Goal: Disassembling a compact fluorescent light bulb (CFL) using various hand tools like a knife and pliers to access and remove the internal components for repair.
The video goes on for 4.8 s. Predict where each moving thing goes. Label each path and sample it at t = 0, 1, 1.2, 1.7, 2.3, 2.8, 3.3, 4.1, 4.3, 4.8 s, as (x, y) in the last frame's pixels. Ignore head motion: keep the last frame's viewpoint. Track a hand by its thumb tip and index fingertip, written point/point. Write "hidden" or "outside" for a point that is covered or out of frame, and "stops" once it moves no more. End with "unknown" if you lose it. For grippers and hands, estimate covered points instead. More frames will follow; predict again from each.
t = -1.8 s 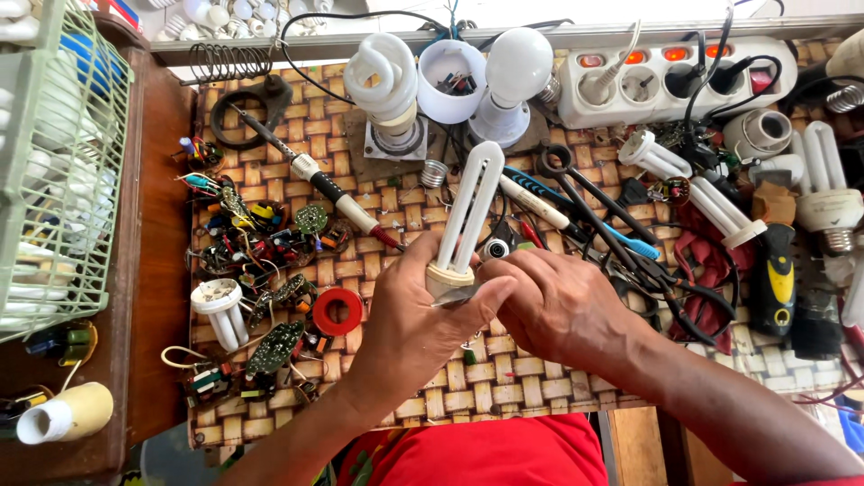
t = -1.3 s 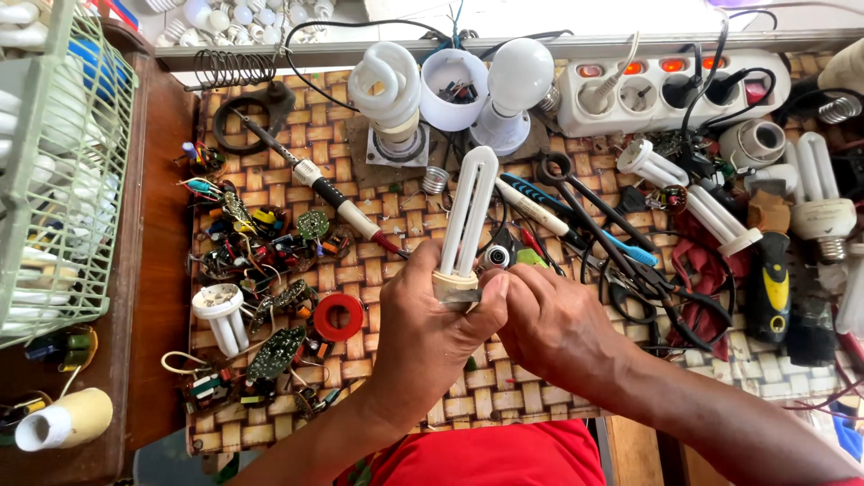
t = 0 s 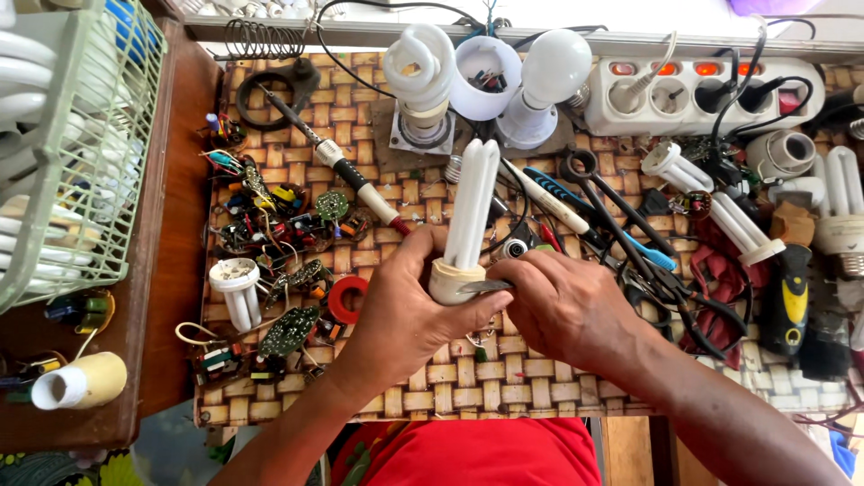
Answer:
U-tube CFL bulb with circuit board: (468, 223) (488, 230) (482, 229) (471, 223) (479, 231) (493, 242) (470, 230) (480, 233) (482, 233) (481, 240)
cream plastic bulb base housing: (451, 288) (471, 300) (467, 299) (455, 290) (462, 299) (467, 308) (459, 299) (461, 298) (460, 298) (445, 299)
knife with wooden handle: (491, 286) (491, 303) (488, 299) (490, 287) (489, 299) (483, 315) (477, 298) stops
left hand: (502, 297)/(473, 256) (532, 299)/(494, 270) (525, 294)/(486, 267) (499, 304)/(478, 276) (509, 309)/(490, 251) (519, 303)/(499, 271) (507, 296)/(473, 262) (509, 307)/(461, 246) (511, 314)/(457, 243) (514, 315)/(469, 252)
right hand: (511, 285)/(495, 275) (514, 303)/(502, 283) (506, 307)/(500, 288) (507, 288)/(494, 272) (507, 301)/(495, 281) (506, 312)/(493, 288) (493, 308)/(484, 288) (495, 305)/(477, 282) (496, 301)/(485, 278) (493, 307)/(478, 282)

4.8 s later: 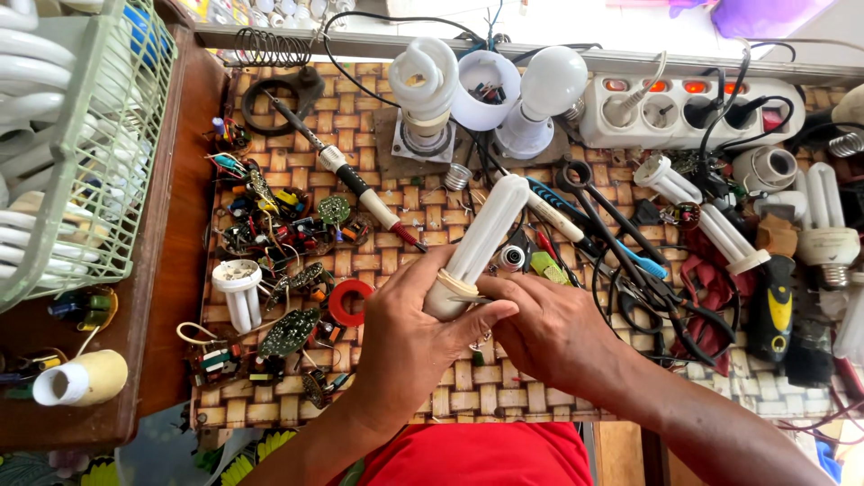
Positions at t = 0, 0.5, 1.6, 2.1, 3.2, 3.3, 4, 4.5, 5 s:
U-tube CFL bulb with circuit board: (481, 243) (475, 240) (443, 225) (470, 244) (460, 280) (469, 289) (480, 298) (476, 299) (466, 312)
cream plastic bulb base housing: (445, 300) (448, 298) (429, 285) (441, 293) (462, 271) (475, 280) (498, 293) (566, 239) (555, 238)
knife with wooden handle: (482, 300) hidden (504, 238) (566, 212) (604, 224) stops
left hand: (513, 315)/(468, 255) (506, 308)/(468, 259) (464, 275)/(450, 248) (477, 292)/(457, 250) (488, 311)/(458, 252) (497, 312)/(461, 253) (506, 324)/(476, 267) (496, 317)/(470, 267) (484, 328)/(453, 287)
right hand: (491, 309)/(477, 284) (489, 310)/(474, 286) (532, 273)/(506, 234) (568, 221)/(566, 183) (502, 308)/(491, 260) (512, 322)/(504, 255) (496, 327)/(498, 264) (568, 267)/(565, 209) (551, 266)/(558, 211)

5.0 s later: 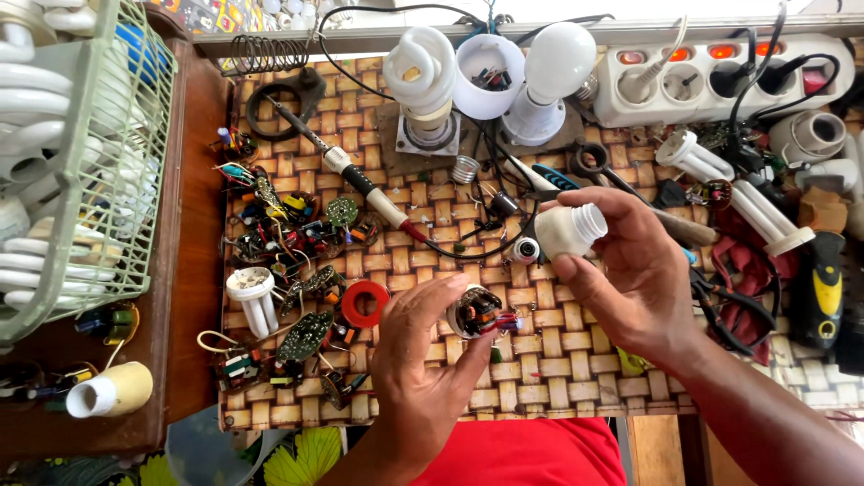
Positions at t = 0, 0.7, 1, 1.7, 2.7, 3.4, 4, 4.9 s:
U-tube CFL bulb with circuit board: (475, 313) (463, 315) (455, 315) (470, 322) (438, 301) (412, 283) (426, 285) (438, 286)
cream plastic bulb base housing: (568, 229) (491, 279) stops
knife with wooden handle: (657, 220) (657, 220) (657, 220) (657, 220) (657, 220) (657, 220) (552, 197) (567, 193)
left hand: (495, 328)/(459, 289) (478, 328)/(443, 289) (469, 339)/(450, 280) (466, 322)/(469, 269) (461, 311)/(440, 262) (437, 291)/(415, 245) (448, 296)/(429, 250) (459, 299)/(445, 248)
right hand: (563, 261)/(569, 202) (481, 294)/(489, 258) (487, 295)/(494, 261) (492, 321)/(503, 296) (559, 217)/(562, 213) (542, 216)/(545, 210) (559, 198)/(560, 192) (571, 198)/(570, 194)

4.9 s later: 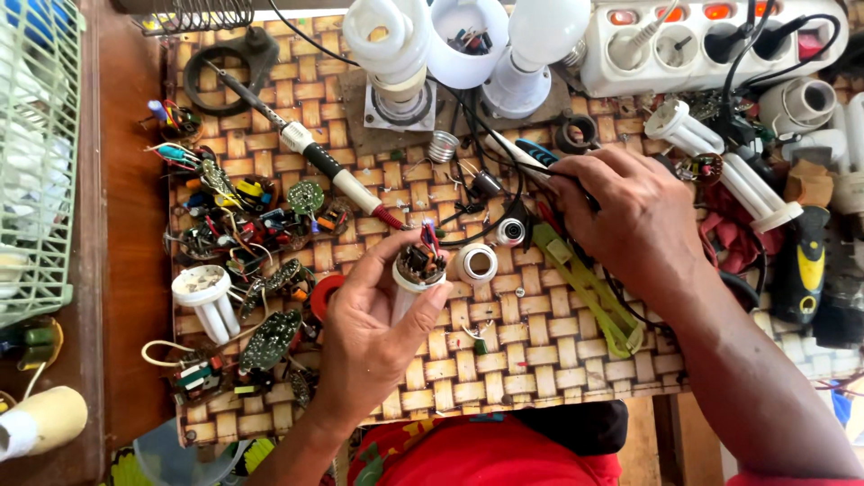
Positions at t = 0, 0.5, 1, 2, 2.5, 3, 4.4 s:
U-tube CFL bulb with circuit board: (417, 279) (417, 287) (411, 303) (429, 306) (484, 305) (536, 313) (420, 342)
knife with wooden handle: (556, 171) (559, 159) (545, 169) (619, 162) (659, 159) (683, 192) (655, 188)
needle-nose pliers with dark handles: (691, 264) (691, 264) (691, 264) (691, 264) (691, 264) (691, 264) (539, 253)
left hand: (442, 293)/(424, 236) (429, 297)/(431, 248) (392, 288)/(443, 274) (423, 301)/(448, 273) (490, 305)/(498, 265) (554, 320)/(556, 287) (424, 334)/(455, 306)
right hand: (559, 176)/(558, 172) (582, 169)/(565, 150) (569, 177)/(553, 154) (522, 254)/(488, 219) (670, 189)/(667, 180) (735, 254)/(741, 239) (549, 282)/(553, 291)

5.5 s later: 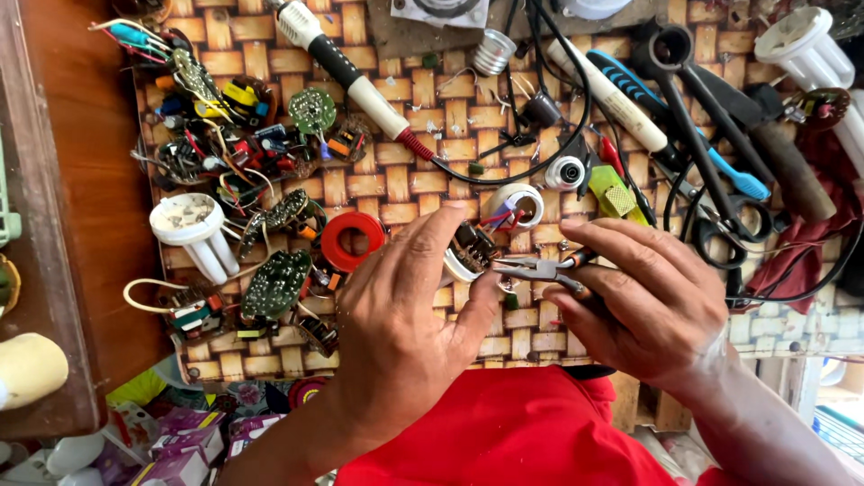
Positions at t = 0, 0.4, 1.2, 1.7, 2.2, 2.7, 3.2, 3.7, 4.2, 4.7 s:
U-tube CFL bulb with circuit board: (464, 254) (475, 256) (475, 251) (475, 250) (473, 247) (474, 235) (496, 204) (518, 190) (506, 196) (505, 186)
needle-nose pliers with dark handles: (544, 270) (546, 261) (549, 272) (547, 271) (548, 266) (546, 246) (568, 215) (582, 204) (579, 198) (575, 190)
left hand: (485, 265)/(460, 210) (511, 261)/(467, 209) (499, 255)/(469, 207) (489, 257)/(469, 210) (488, 257)/(470, 205) (497, 247)/(470, 193) (509, 220)/(500, 147) (532, 195)/(524, 136) (516, 210)/(515, 143) (516, 210)/(503, 136)
right hand: (552, 293)/(572, 276) (554, 286)/(576, 269) (555, 306)/(566, 301) (554, 305)/(563, 294) (558, 293)/(550, 278) (569, 280)/(548, 253) (592, 241)/(563, 251) (603, 237)/(604, 223) (590, 219)/(626, 225) (581, 207)/(622, 216)

